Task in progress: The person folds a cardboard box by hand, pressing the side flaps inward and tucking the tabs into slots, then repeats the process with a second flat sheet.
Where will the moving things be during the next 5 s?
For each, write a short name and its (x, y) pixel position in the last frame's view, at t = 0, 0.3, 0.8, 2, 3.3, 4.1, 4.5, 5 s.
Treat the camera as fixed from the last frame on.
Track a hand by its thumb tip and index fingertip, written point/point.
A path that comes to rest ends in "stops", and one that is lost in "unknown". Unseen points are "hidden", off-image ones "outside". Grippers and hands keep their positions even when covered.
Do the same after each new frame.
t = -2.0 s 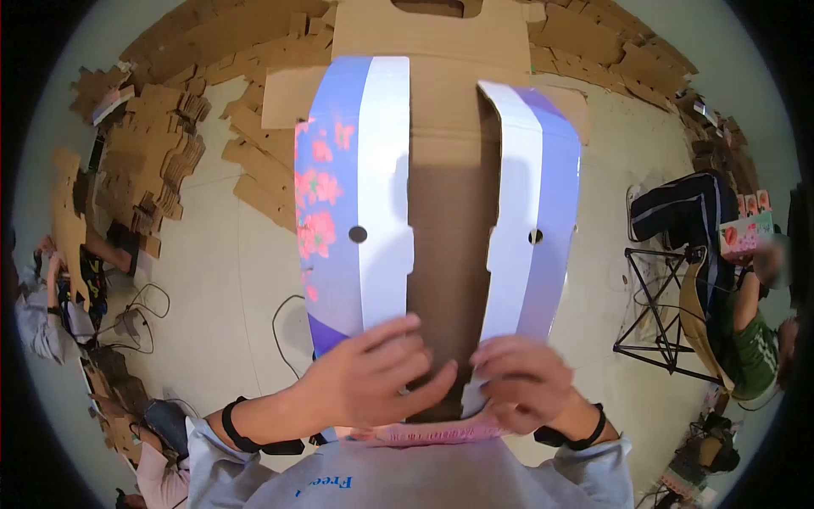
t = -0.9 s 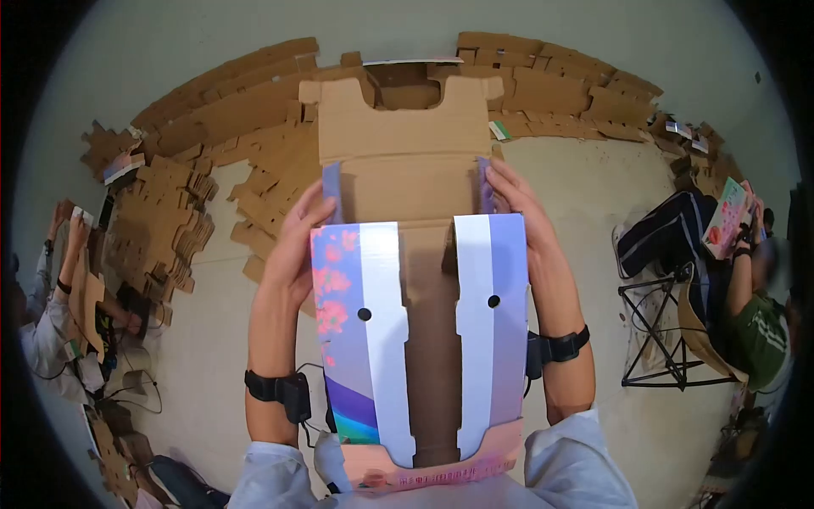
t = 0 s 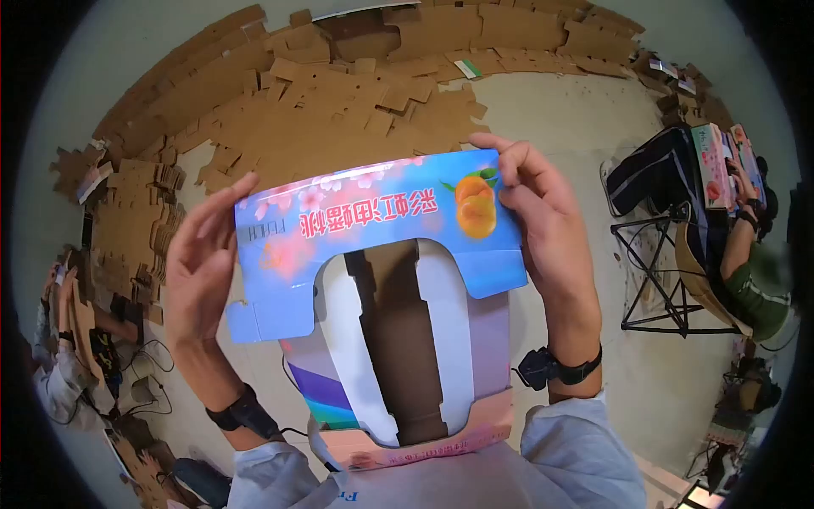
printed cardboard peach box: (388, 303) (405, 299) (410, 299) (400, 297) (389, 295) (385, 298) (394, 304) (435, 276)
left hand: (229, 256)/(237, 187) (266, 218)/(275, 174) (260, 217)/(263, 171) (384, 326)/(394, 323) (374, 343)/(384, 332) (383, 369)/(377, 364) (376, 309)/(393, 266) (316, 334)/(328, 311)
right hand: (502, 193)/(501, 180) (518, 170)/(522, 185) (523, 184)/(517, 201) (510, 201)/(531, 219) (442, 315)/(450, 321) (424, 319)/(432, 307) (409, 323)/(420, 306) (490, 380)/(492, 340)

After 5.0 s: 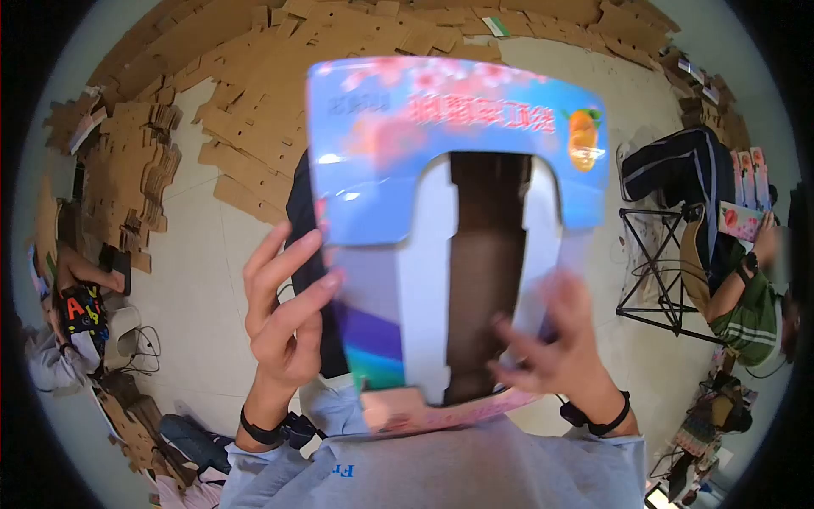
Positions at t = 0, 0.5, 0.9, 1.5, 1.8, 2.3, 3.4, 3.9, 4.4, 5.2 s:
printed cardboard peach box: (464, 242) (524, 280) (543, 307) (566, 123) stops
printed cardboard peach box: hidden hidden hidden (316, 113) (316, 113) (316, 113) (435, 216) (399, 163) (417, 151) (396, 166)
left hand: (318, 300)/(335, 275) (334, 311)/(313, 312) (270, 259)/(275, 275) (262, 291)/(268, 299) (255, 310)/(261, 319) (252, 317)/(259, 322) (341, 222)/(307, 128) (352, 348)/(371, 334) (352, 325)/(363, 303) (345, 323)/(360, 301)
right hand: (500, 359)/(513, 318) (580, 323)/(553, 313) (558, 345)/(533, 335) (512, 217)/(501, 217) (438, 199)/(430, 202) (423, 199)/(420, 201) (361, 421)/(338, 378) (585, 282)/(579, 251) (600, 257)/(606, 244) (493, 378)/(509, 353)

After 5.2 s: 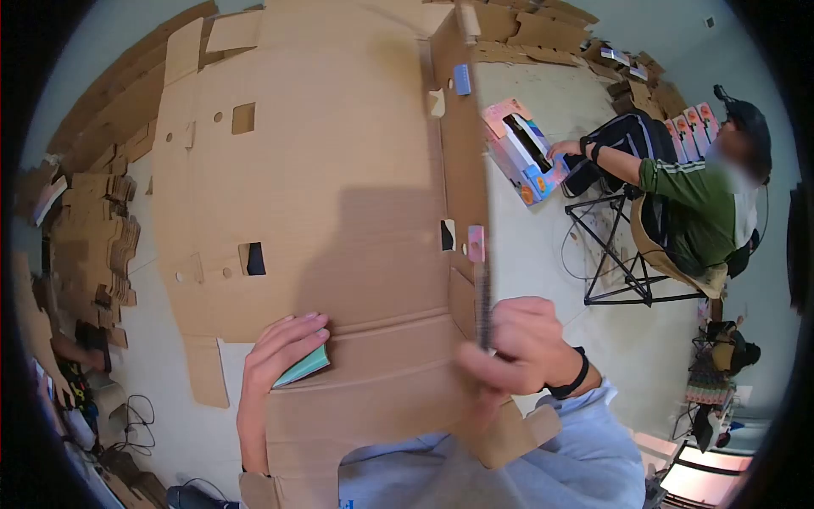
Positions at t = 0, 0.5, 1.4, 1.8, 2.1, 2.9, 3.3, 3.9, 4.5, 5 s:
printed cardboard peach box: (337, 210) (316, 223) (322, 222) (320, 239) (335, 231) (332, 232) (335, 216) (389, 273) (362, 269) (347, 268)
left hand: (318, 357)/(328, 335) (178, 362)/(156, 329) (347, 394)/(369, 341) (295, 423)/(307, 385) (337, 420)/(312, 385) (255, 340)/(218, 300) (229, 317)/(226, 285) (332, 420)/(274, 374) (330, 432)/(279, 392) (359, 395)/(362, 390)
right hand: (459, 375)/(467, 350) (431, 295)/(447, 206) (413, 297)/(440, 197) (428, 304)/(454, 226) (512, 263)/(479, 230) (463, 265)/(470, 214) (452, 234)/(456, 182) (469, 375)/(490, 335) (471, 361)/(494, 332) (400, 404)/(414, 398)

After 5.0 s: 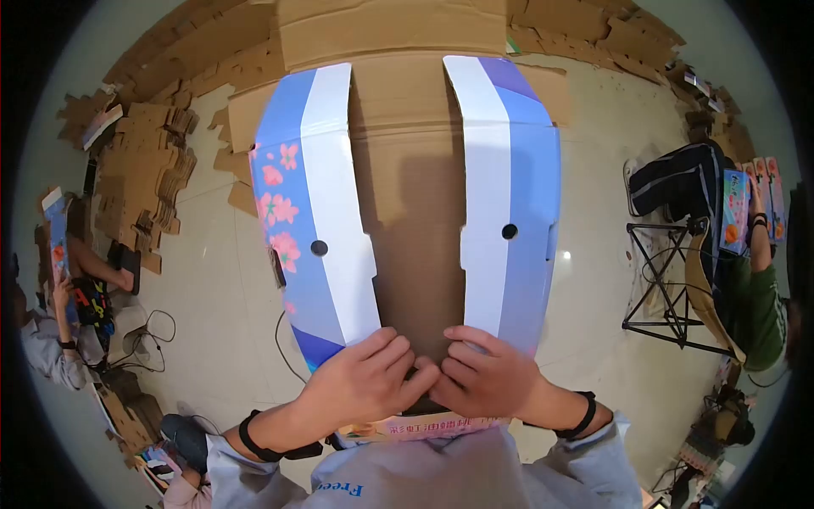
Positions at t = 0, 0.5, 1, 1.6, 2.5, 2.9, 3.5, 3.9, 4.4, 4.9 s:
printed cardboard peach box: (413, 235) (416, 241) (415, 243) (438, 251) (450, 272) (441, 267) (489, 269) (516, 266) (501, 270) (488, 267)
left hand: (403, 370)/(408, 366) (355, 147)/(348, 91) (230, 133)/(235, 120) (232, 99)/(247, 53) (342, 166)/(383, 143) (339, 152)/(370, 120) (370, 286)/(332, 222) (422, 236)/(403, 167) (445, 255)/(445, 194) (374, 252)/(409, 187)
right hand: (442, 388)/(457, 385) (442, 152)/(465, 110) (585, 96)/(573, 85) (580, 87)/(555, 84) (574, 151)/(564, 162) (541, 147)/(537, 136) (595, 288)/(566, 259) (673, 206)/(655, 175) (608, 213)/(616, 185) (585, 226)/(605, 188)

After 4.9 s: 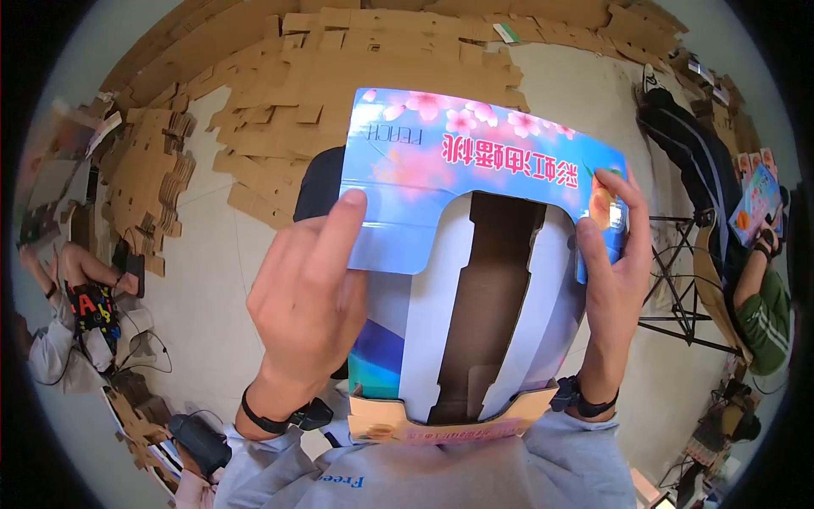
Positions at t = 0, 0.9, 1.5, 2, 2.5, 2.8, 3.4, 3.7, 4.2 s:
printed cardboard peach box: (477, 267) (525, 276) (508, 264) (413, 205) (366, 268) (394, 269) (415, 269) (399, 283) (424, 238)
left hand: (346, 256)/(368, 189) (348, 248)/(383, 176) (363, 268)/(418, 197) (324, 263)/(326, 196) (392, 310)/(431, 232) (379, 312)/(414, 260) (388, 337)/(381, 273) (353, 333)/(344, 276) (350, 293)/(349, 256)
right hand: (580, 223)/(603, 181) (650, 236)/(658, 202) (588, 222)/(583, 199) (541, 200)/(551, 165) (470, 284)/(503, 184) (472, 297)/(508, 209) (458, 356)/(508, 290) (480, 342)/(559, 270) (550, 385)/(545, 336)

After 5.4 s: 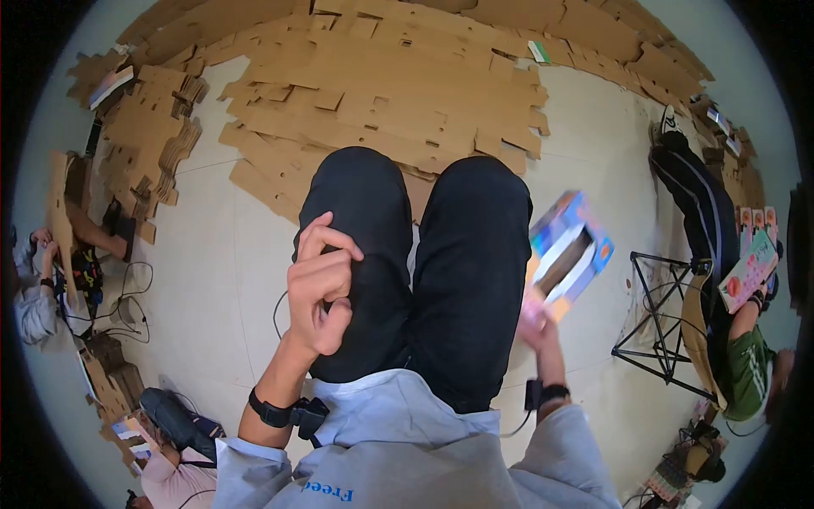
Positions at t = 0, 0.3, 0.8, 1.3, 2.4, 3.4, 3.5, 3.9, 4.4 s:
printed cardboard peach box: (566, 258) (621, 109) (621, 109) (621, 109) (621, 109) hidden hidden hidden hidden
printed cardboard peach box: (388, 115) (388, 115) (383, 99) (445, 129) (427, 217) (436, 195) (438, 196) (436, 190) (420, 194)
left hand: (344, 312)/(323, 300) (343, 312)/(331, 297) (333, 314)/(321, 303) (393, 299)/(398, 257) (362, 313)/(354, 271) (327, 351)/(332, 309) (326, 343)/(331, 298) (322, 351)/(331, 299) (342, 323)/(342, 289)
right hand: (549, 306)/(537, 289) (522, 211)/(515, 209) (490, 158)/(490, 159) (506, 301)/(468, 318) (571, 339)/(551, 322) (590, 369)/(610, 325) (597, 364)/(611, 328) (597, 335)/(619, 311) (509, 391)/(517, 371)

